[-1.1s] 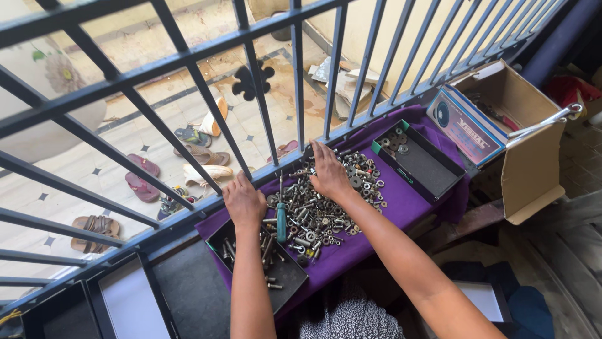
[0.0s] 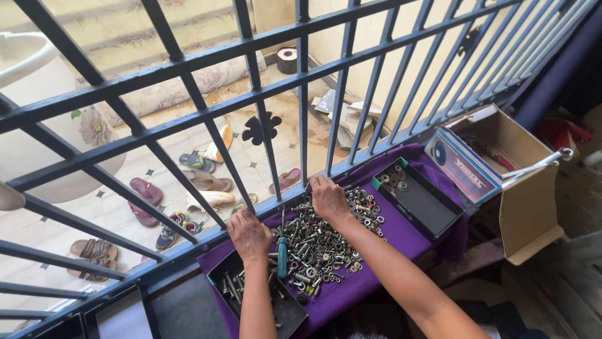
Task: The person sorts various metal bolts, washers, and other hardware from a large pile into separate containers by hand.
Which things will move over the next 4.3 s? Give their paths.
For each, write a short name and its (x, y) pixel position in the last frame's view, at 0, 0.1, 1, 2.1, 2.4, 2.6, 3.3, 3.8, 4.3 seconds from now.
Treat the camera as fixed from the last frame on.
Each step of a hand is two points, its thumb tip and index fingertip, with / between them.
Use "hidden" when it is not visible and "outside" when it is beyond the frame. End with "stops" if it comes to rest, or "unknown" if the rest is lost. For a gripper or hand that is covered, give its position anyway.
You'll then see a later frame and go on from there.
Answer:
left hand: (259, 223)/(244, 206) (259, 225)/(244, 206) (272, 216)/(243, 208) stops
right hand: (314, 193)/(312, 180) (313, 194)/(312, 181) (318, 189)/(315, 183) (328, 211)/(325, 204) (315, 233)/(312, 207) (321, 230)/(322, 217) (357, 204)/(361, 200) (327, 200)/(327, 197) (328, 207)/(326, 207)

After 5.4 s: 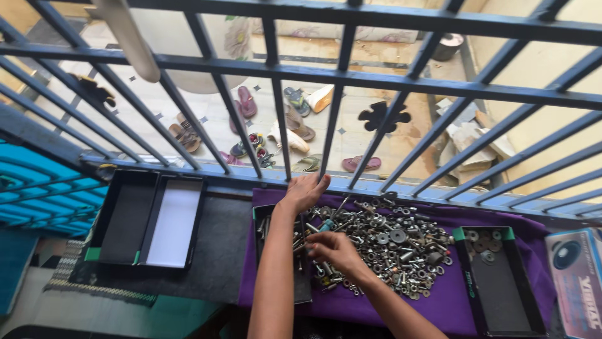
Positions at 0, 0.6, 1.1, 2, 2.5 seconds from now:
small metal bolt: (302, 247) (301, 231) hidden hidden hidden
left hand: (330, 178)/(323, 181) (328, 178)/(321, 185) (333, 203)/(327, 181) (327, 208)/(326, 181) (324, 207)/(326, 181)
right hand: (314, 246)/(307, 239) (306, 234)/(304, 226) (367, 221)/(363, 217) (393, 217)/(391, 207) (367, 221)/(369, 208)

